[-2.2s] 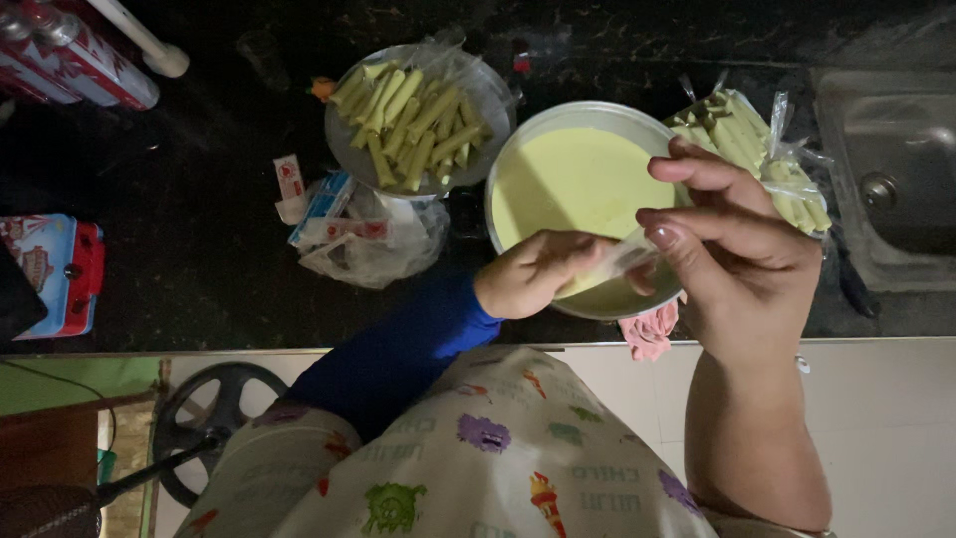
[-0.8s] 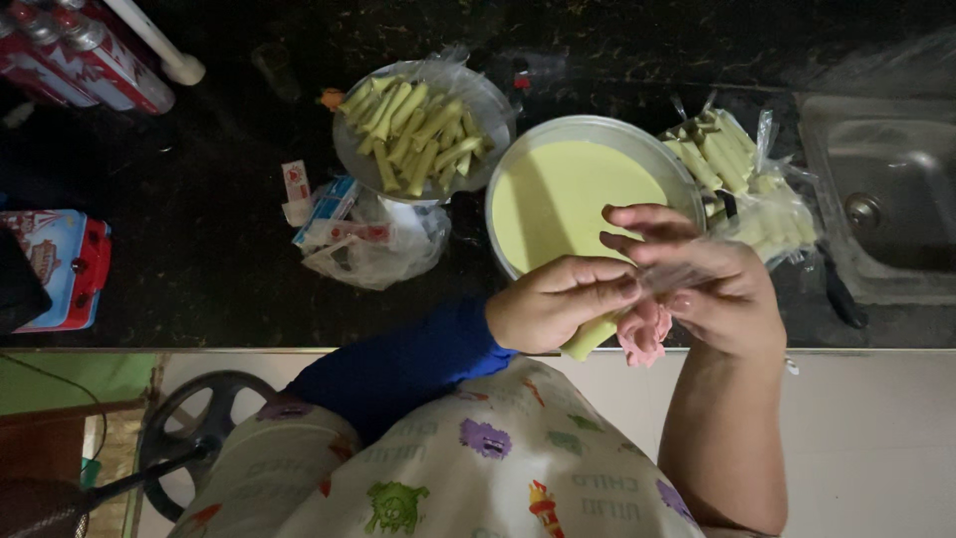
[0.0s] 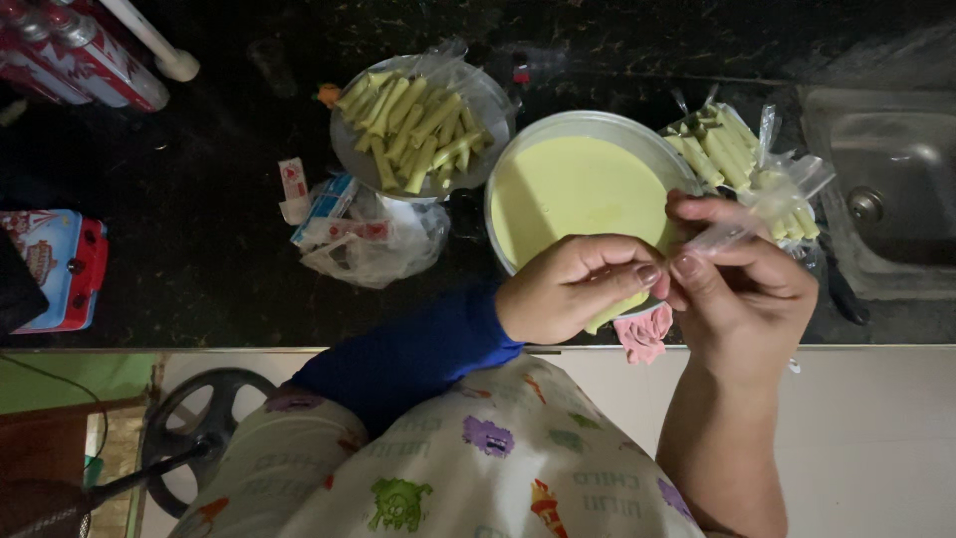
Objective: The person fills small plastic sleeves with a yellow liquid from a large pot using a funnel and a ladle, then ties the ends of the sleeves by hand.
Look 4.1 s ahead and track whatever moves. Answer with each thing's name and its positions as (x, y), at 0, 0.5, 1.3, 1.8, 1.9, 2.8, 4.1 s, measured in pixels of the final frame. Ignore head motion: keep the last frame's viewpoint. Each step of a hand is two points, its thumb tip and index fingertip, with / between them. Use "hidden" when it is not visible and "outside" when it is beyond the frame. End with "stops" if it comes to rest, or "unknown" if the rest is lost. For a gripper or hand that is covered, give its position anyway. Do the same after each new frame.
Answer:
filled yellow plastic sleeve: (620, 305) (607, 309) (610, 336) (627, 297) (643, 279) (580, 250) (541, 274)
left hand: (648, 276)/(664, 291) (627, 274)/(646, 293) (633, 298)/(658, 319) (652, 270)/(672, 265) (654, 274)/(672, 272) (569, 195)/(598, 189) (531, 277)/(528, 278)
right hand: (683, 257)/(685, 262) (683, 251)/(675, 242) (682, 290)/(660, 280) (661, 260)/(671, 268) (655, 259)/(669, 266) (624, 299)/(590, 260) (620, 303)/(614, 291)

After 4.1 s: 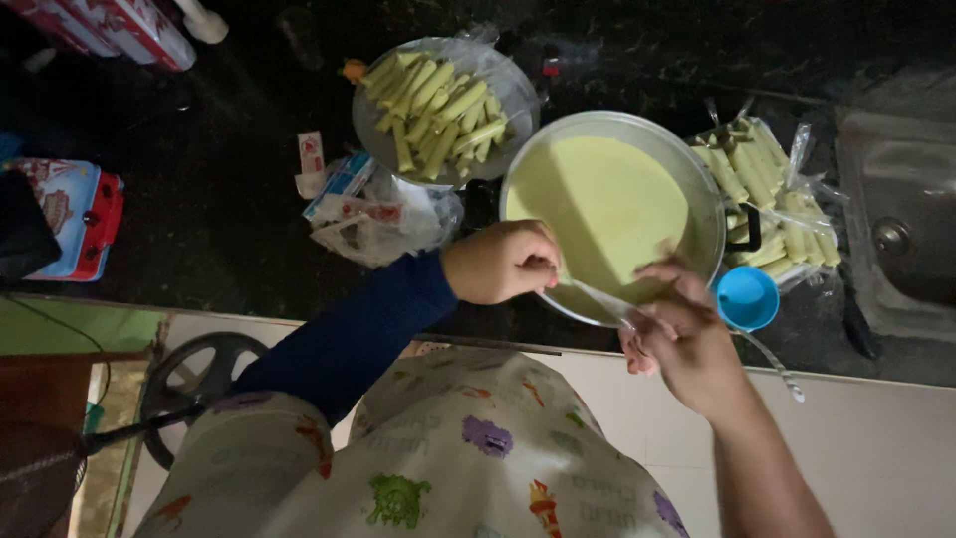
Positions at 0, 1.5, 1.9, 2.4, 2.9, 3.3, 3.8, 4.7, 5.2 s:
filled yellow plastic sleeve: (563, 275) (687, 405) (610, 334) (575, 291) (605, 268) (612, 285) (602, 281) (586, 297) (588, 270)
left hand: (552, 277)/(548, 278) (612, 399)/(614, 400) (583, 328)/(591, 330) (585, 260)/(600, 256) (582, 244)/(601, 241) (588, 258)/(606, 261) (591, 296)/(596, 290) (583, 285)/(580, 285) (583, 281)/(595, 278)
right hand: (641, 311)/(638, 299) (662, 355)/(668, 359) (617, 323)/(619, 340) (590, 298)/(608, 268) (574, 264)/(597, 254) (585, 279)/(604, 274) (615, 293)/(619, 286) (620, 267)/(624, 263) (583, 284)/(585, 278)

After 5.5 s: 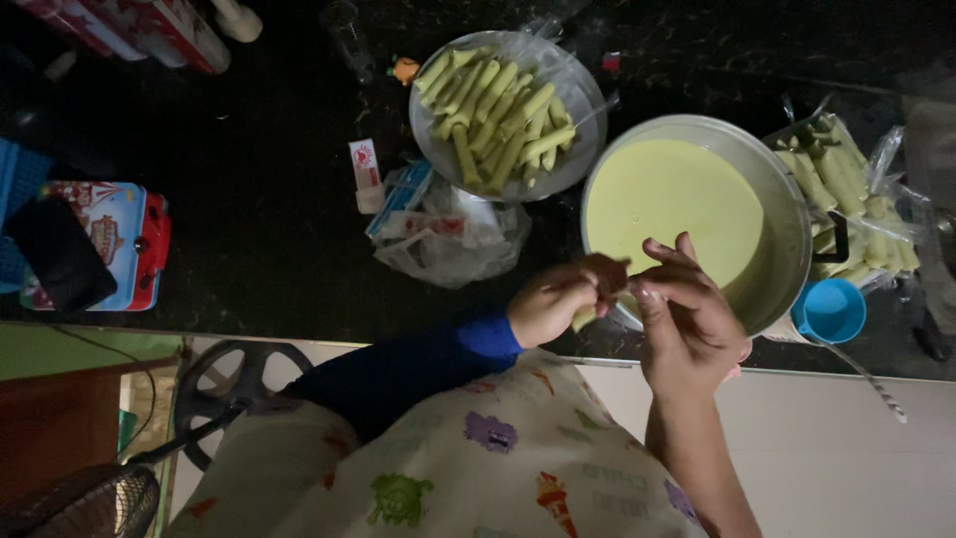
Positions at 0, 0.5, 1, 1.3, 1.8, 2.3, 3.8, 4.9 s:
filled yellow plastic sleeve: (595, 308) (586, 314) (522, 95) hidden hidden hidden hidden hidden
clear plastic sleeve: hidden hidden hidden hidden hidden (381, 207) (595, 346) (633, 325)
left hand: (596, 289)/(606, 301) (581, 316)/(616, 277) (529, 112)/(538, 69) (502, 134)/(497, 94) (453, 230)/(448, 202) (420, 199)/(421, 195) (620, 386)/(616, 349) (627, 324)/(636, 314)
right hand: (644, 286)/(647, 285) (737, 239)/(729, 237) (714, 379)/(736, 344) (722, 389)/(734, 364) (647, 334)/(649, 308) (633, 347)/(634, 322) (624, 357)/(620, 344) (791, 326)/(795, 331)

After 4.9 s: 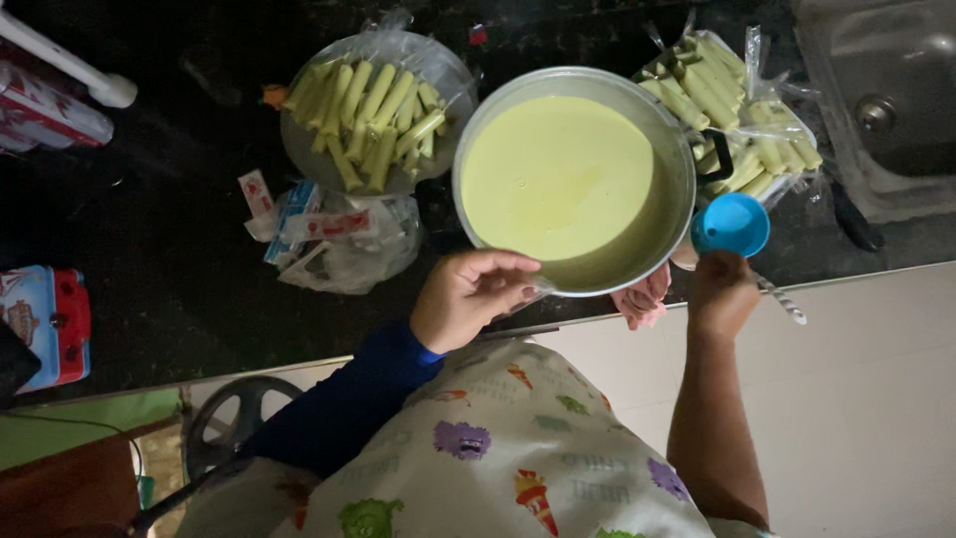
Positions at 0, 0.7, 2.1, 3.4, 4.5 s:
clear plastic sleeve: (535, 288) (569, 277) (535, 311) (466, 250) (456, 244)
blue plastic funnel: (732, 227) (766, 178) (633, 218) (510, 129) (503, 144)
white ladle with patterned handle: (763, 282) (763, 282) (763, 282) (647, 194) (637, 187)
left hand: (528, 289)/(536, 277) (552, 282)/(561, 266) (558, 285)/(579, 271) (475, 215)/(483, 195) (464, 217)/(465, 202)
right hand: (710, 249)/(715, 252) (857, 217)/(841, 212) (737, 288)/(791, 241) (660, 208)/(658, 196) (702, 234)/(709, 219)

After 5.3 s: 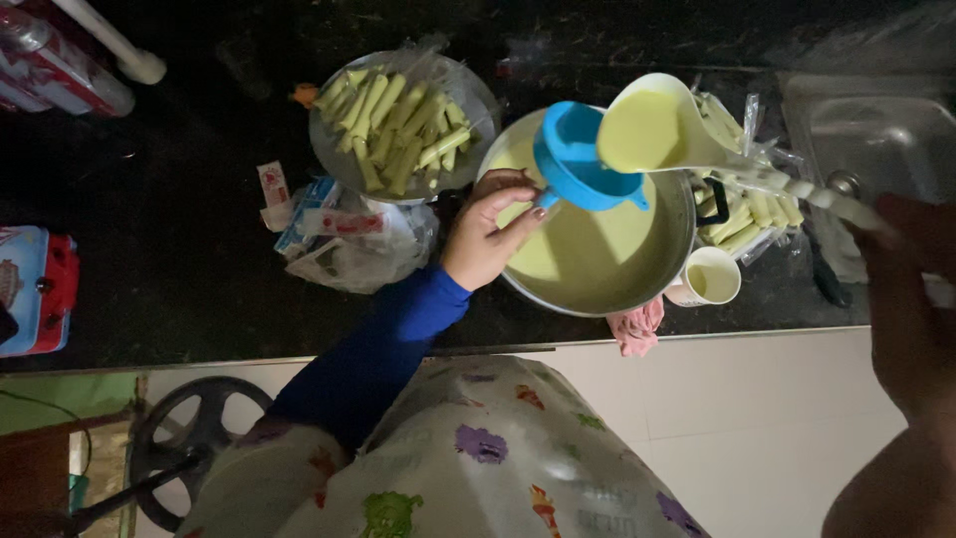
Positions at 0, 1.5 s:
clear plastic sleeve: (517, 224) (543, 203)
blue plastic funnel: (586, 158) (620, 117)
white ladle with patterned handle: (724, 157) (725, 286)
left hand: (539, 214)/(534, 197) (567, 194)/(577, 177)
right hand: (873, 249)/(866, 229) (767, 303)/(760, 340)

